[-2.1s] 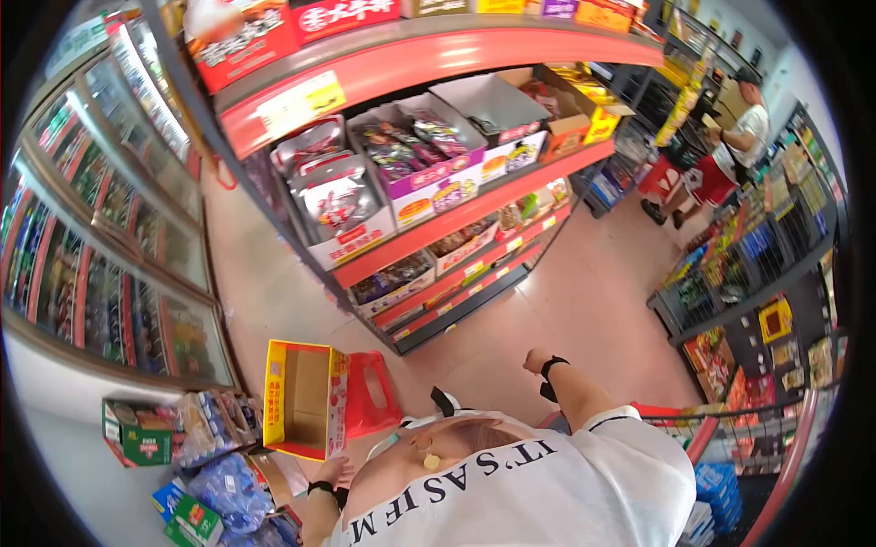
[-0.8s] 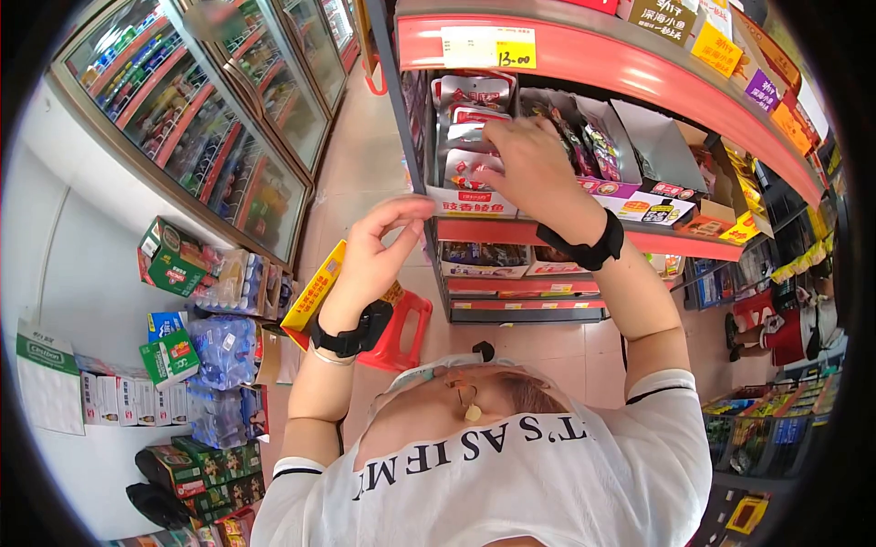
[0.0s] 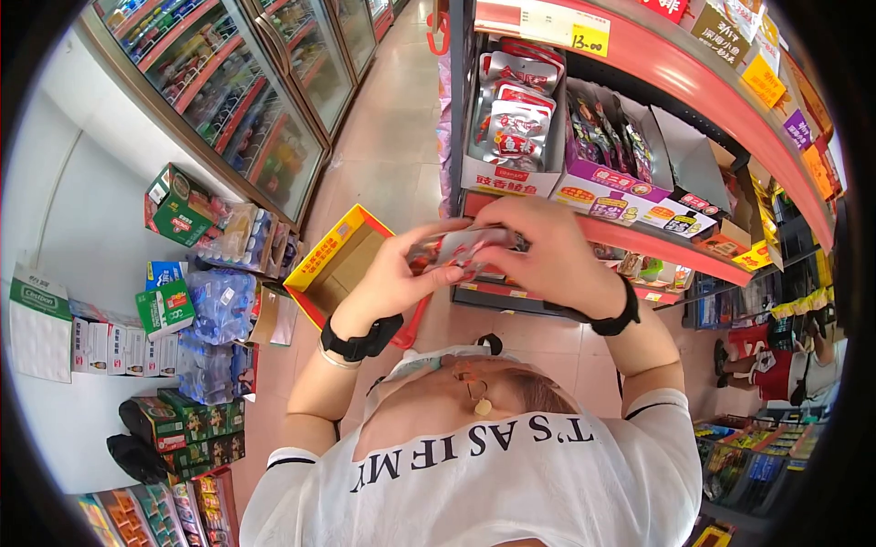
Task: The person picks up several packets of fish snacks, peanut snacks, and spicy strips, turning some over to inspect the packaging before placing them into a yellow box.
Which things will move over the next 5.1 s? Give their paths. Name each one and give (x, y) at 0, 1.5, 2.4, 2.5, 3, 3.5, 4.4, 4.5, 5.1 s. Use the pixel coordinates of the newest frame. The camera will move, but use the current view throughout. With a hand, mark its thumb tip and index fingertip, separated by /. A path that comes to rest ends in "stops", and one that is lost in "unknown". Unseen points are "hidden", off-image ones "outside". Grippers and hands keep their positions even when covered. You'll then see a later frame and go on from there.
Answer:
red and silver snack packets: (465, 250) hidden (327, 323) (321, 323) (311, 297) (347, 306) (335, 304) stops
red and silver fish snack packet: (517, 134) (522, 136) (313, 340) (310, 340) (316, 286) (352, 275) (351, 288) stops
right hand: (487, 250)/(487, 219) (557, 131)/(564, 118) (317, 324)/(308, 312) (311, 329)/(306, 321) (315, 272)/(314, 270) (356, 264)/(353, 265) (351, 283)/(352, 279) (357, 278)/(358, 275) (409, 262)/(409, 255)

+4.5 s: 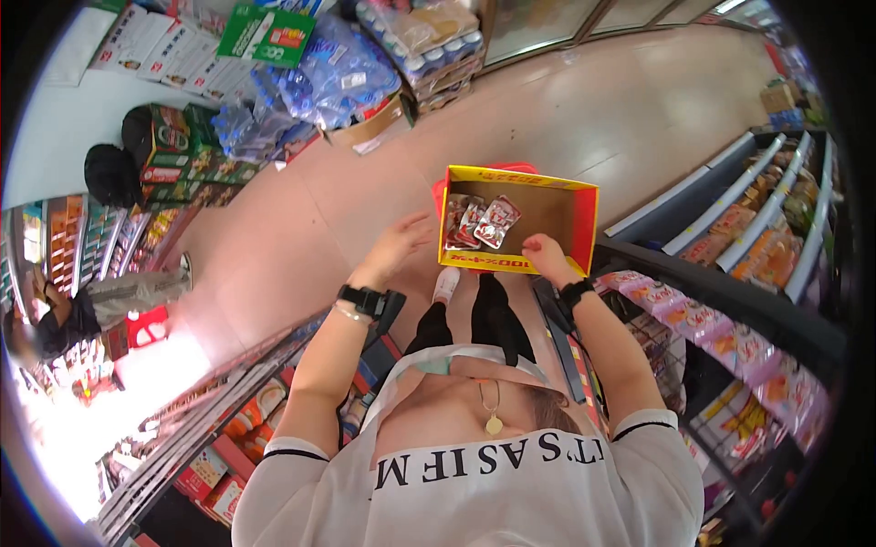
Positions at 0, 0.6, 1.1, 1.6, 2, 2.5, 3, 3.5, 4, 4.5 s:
pair of small red and silver snack packets: (740, 465) (740, 465) (740, 465) (736, 457) (735, 453) (697, 526) (663, 503) (648, 512) (647, 497) (640, 465)
left hand: (426, 227)/(428, 215) (436, 250)/(441, 226) (598, 374)/(610, 347) (662, 497)/(684, 473) (654, 502)/(673, 480) (664, 523)/(688, 475) (661, 505)/(665, 488) unknown
right hand: (523, 252)/(525, 245) (599, 376)/(605, 366) (680, 534)/(690, 532) (746, 465)/(757, 456) (737, 460)/(750, 454) (706, 534)/(717, 519) (675, 525)/(693, 505) (663, 525)/(671, 513) (661, 517)/(673, 505) (753, 485)/(763, 477)

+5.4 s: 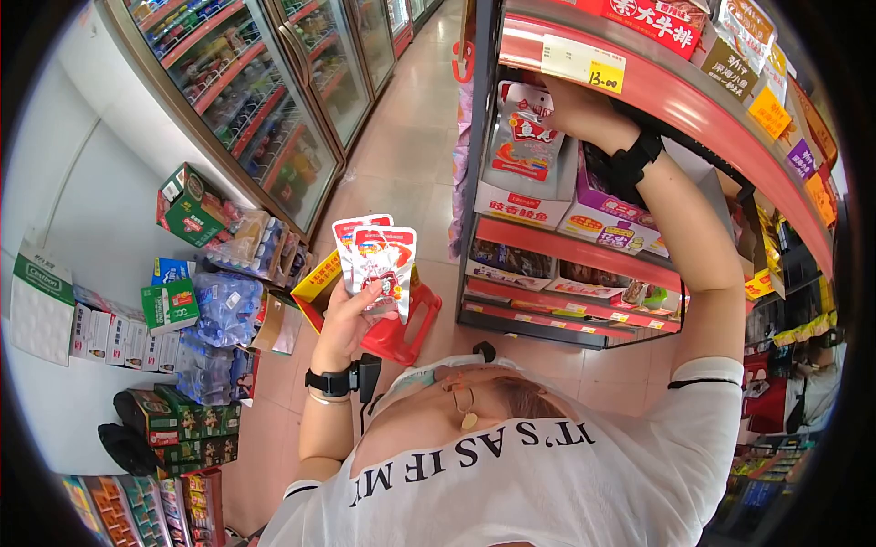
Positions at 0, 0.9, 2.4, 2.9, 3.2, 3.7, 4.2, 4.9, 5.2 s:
pair of small red and silver snack packets: (375, 260) (412, 241) (333, 252) (327, 246) (310, 262) (261, 309) (276, 330) (328, 296) (330, 301)
large red and silver fish snack packet: (528, 134) (490, 255) (383, 273) (378, 260) (346, 283) (283, 325) (294, 336) (350, 293) (348, 299)
silver snack packet with red edge: hidden (503, 133) (559, 121) (555, 239) (382, 296) (309, 325) (303, 318) (352, 283) (351, 292)
left hand: (376, 283)/(379, 265) (406, 267)/(411, 250) (358, 274)/(357, 255) (354, 264)/(351, 246) (330, 290)/(329, 265) (287, 337)/(282, 309) (290, 332)/(298, 329) (333, 290)/(344, 294) (333, 299)/(338, 301)
right hand: (550, 123)/(540, 75) (542, 228)/(526, 218) (591, 122)/(608, 118) (594, 254)/(596, 236) (408, 277)/(404, 268) (322, 299)/(328, 289) (307, 315)/(309, 321) (354, 282)/(354, 285) (350, 287)/(351, 289)

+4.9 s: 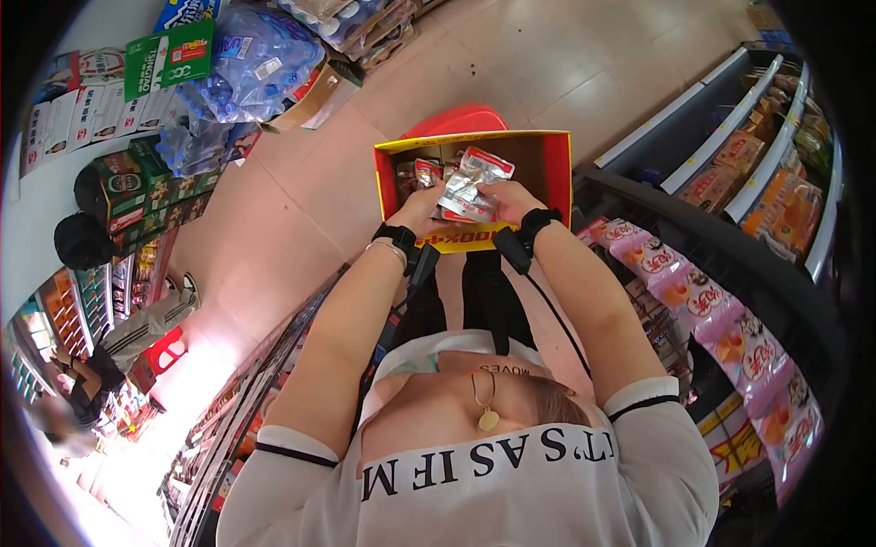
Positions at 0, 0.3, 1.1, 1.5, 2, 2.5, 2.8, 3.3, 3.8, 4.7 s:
silver snack packet with red edge: (474, 183) (457, 176) (460, 175) (460, 175) (460, 175) (460, 175) (460, 175) (460, 175) (460, 175) hidden
pair of silver fish snack packets: (734, 463) (734, 463) (734, 463) (734, 463) (734, 463) (734, 463) (743, 451) (710, 526) (633, 531) (542, 488)
left hand: (442, 179)/(451, 186) (428, 171)/(432, 174) (388, 230)/(388, 206) (324, 273)/(329, 244) (481, 397)/(501, 366) (630, 541)/(650, 524) (637, 541)/(656, 526) (627, 541)/(645, 520) outside/(631, 538) (530, 516)/(550, 488)
right hand: (477, 183)/(472, 179) (461, 169)/(459, 167) (478, 199)/(476, 195) (580, 419)/(586, 404) outside (748, 470)/(770, 460) (756, 455)/(774, 447) (713, 534)/(732, 524) outside/(638, 540) (617, 506)/(624, 501)

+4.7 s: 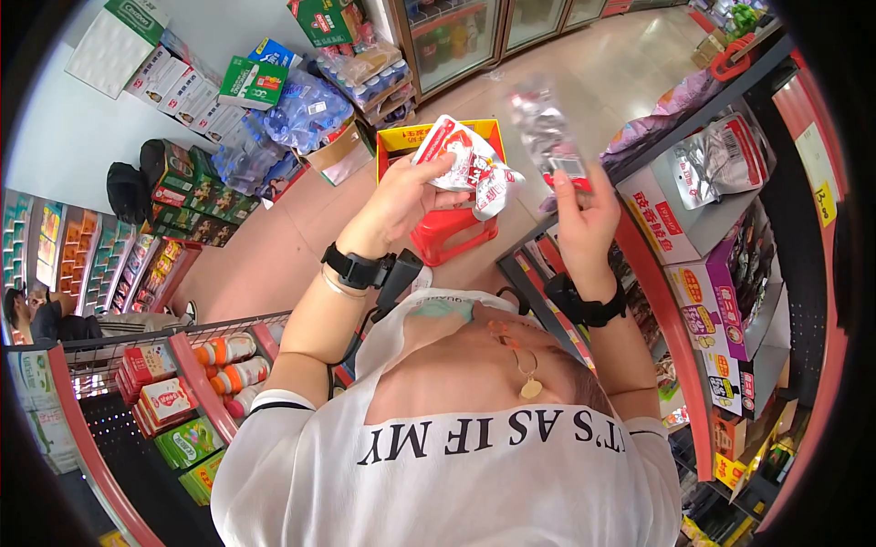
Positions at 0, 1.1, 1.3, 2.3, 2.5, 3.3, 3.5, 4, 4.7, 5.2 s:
pair of silver fish snack packets: (465, 164) (419, 177) (407, 169) (391, 119) (392, 117) (426, 173) (406, 178) (416, 168) (437, 168) (437, 168)
left hand: (449, 150)/(467, 151) (399, 181)/(407, 168) (381, 165)/(393, 157) (355, 151)/(367, 140) (364, 145)/(373, 134) (367, 179)/(367, 182) (348, 205)/(348, 206) (325, 185)/(329, 183) (405, 156)/(415, 151) (428, 164)/(438, 160)
right hand: (559, 175)/(559, 163) (446, 208)/(449, 165) (422, 184)/(434, 167) (407, 103)/(404, 102) (406, 96)/(401, 94) (426, 172)/(427, 170) (409, 178)/(410, 176) (416, 175)/(421, 178) (614, 220)/(618, 206) (754, 206)/(769, 169)

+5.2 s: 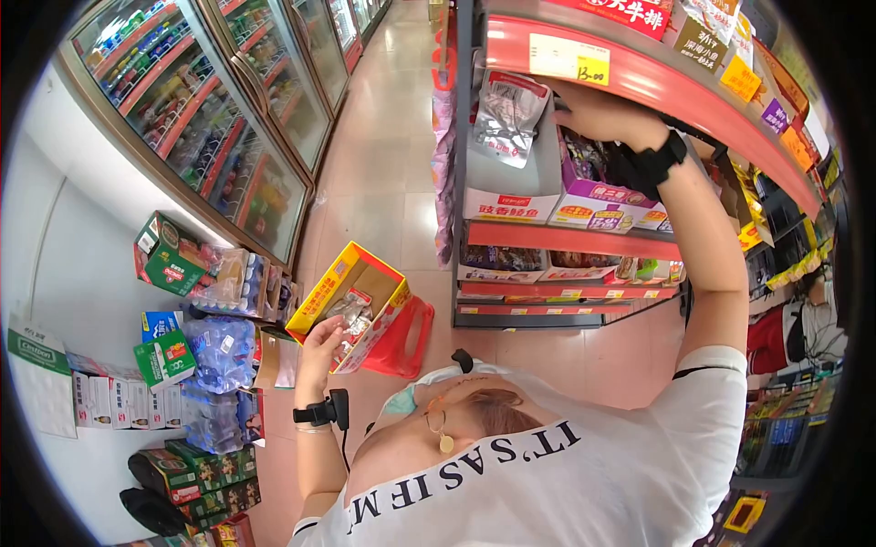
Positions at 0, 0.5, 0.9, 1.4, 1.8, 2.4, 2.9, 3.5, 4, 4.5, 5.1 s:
pair of large silver and red snack packets: (508, 119) (508, 119) (509, 118) (524, 117) (553, 172) (472, 279) (425, 292) (405, 309) (356, 356) (306, 339) (307, 349)
left hand: (340, 329)/(342, 319) (406, 289)/(407, 274) (443, 288)/(443, 271) (466, 277)/(469, 264) (473, 238)/(529, 244) (450, 278)/(465, 256) (421, 298)/(422, 277) (396, 322)/(392, 302) (297, 368)/(326, 340) (298, 355)/(300, 339) (290, 352)/(293, 337)
right hand: (556, 115)/(540, 78) (540, 102)/(532, 73) (529, 106)/(524, 83) (558, 96)/(559, 86) (608, 186)/(609, 180) (544, 313)/(546, 301) (507, 325)/(501, 318) (441, 300)/(445, 298) (406, 281)/(390, 278) (344, 375)/(316, 365) (305, 347)/(302, 340)

